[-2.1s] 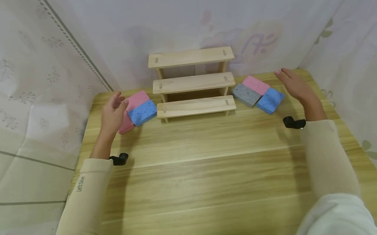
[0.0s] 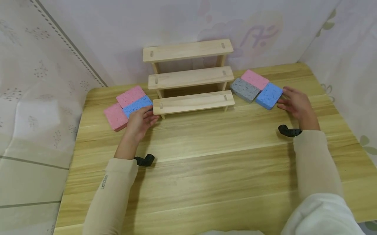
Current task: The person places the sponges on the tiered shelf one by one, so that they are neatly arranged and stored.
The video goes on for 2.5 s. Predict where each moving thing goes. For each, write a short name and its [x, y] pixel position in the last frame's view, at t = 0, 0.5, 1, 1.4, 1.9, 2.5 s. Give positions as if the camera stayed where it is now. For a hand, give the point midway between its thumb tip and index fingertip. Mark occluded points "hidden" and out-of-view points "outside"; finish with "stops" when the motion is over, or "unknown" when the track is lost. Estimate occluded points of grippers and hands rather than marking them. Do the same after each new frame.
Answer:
blue sponge: [269, 95] [270, 95] [272, 94] [275, 94] [275, 91] [269, 83]
right hand: [280, 88] [278, 90] [281, 87] [284, 87] [283, 87] [276, 79]

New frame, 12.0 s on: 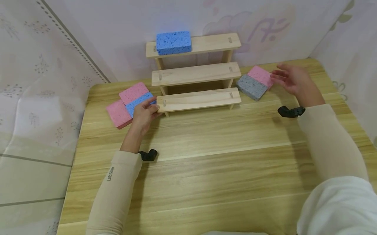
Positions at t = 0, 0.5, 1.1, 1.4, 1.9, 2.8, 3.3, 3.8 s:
pink sponge: [262, 76] [262, 76] [262, 76] [262, 76] [263, 75] [272, 64] [271, 53] [270, 41]
right hand: [275, 64] [276, 73] [269, 78] [267, 78] [270, 75] [281, 61] [283, 48] [283, 34]

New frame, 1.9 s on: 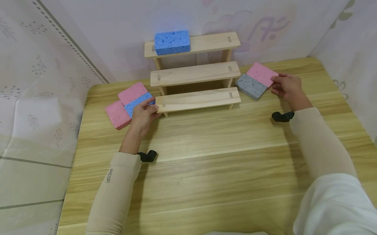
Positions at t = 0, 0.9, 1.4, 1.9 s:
pink sponge: [263, 74] [271, 63] [271, 52] [270, 39]
right hand: [269, 74] [281, 60] [283, 47] [283, 33]

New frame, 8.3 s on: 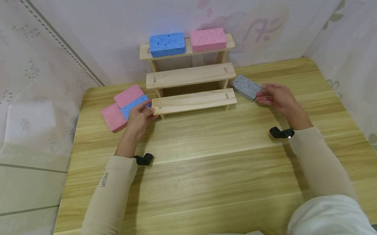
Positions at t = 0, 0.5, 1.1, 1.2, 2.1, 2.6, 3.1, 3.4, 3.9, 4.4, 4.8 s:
gray sponge: [247, 87] [247, 87] [247, 88] [247, 87] [247, 87] [247, 86] [249, 82] [253, 79] [257, 75] [256, 69] [255, 64]
right hand: [258, 86] [256, 88] [255, 88] [255, 88] [255, 87] [256, 85] [259, 79] [263, 76] [268, 69] [268, 61] [267, 56]

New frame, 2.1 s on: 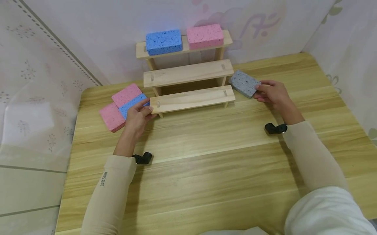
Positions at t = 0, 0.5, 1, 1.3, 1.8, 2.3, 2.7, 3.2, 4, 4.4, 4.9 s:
gray sponge: [245, 84] [245, 83] [247, 79] [251, 76] [255, 71] [254, 65] [253, 60] [250, 56] [226, 61] [216, 64] [209, 65]
right hand: [253, 84] [254, 82] [257, 76] [261, 72] [266, 66] [266, 58] [265, 52] [262, 48] [235, 53] [226, 55] [219, 56]

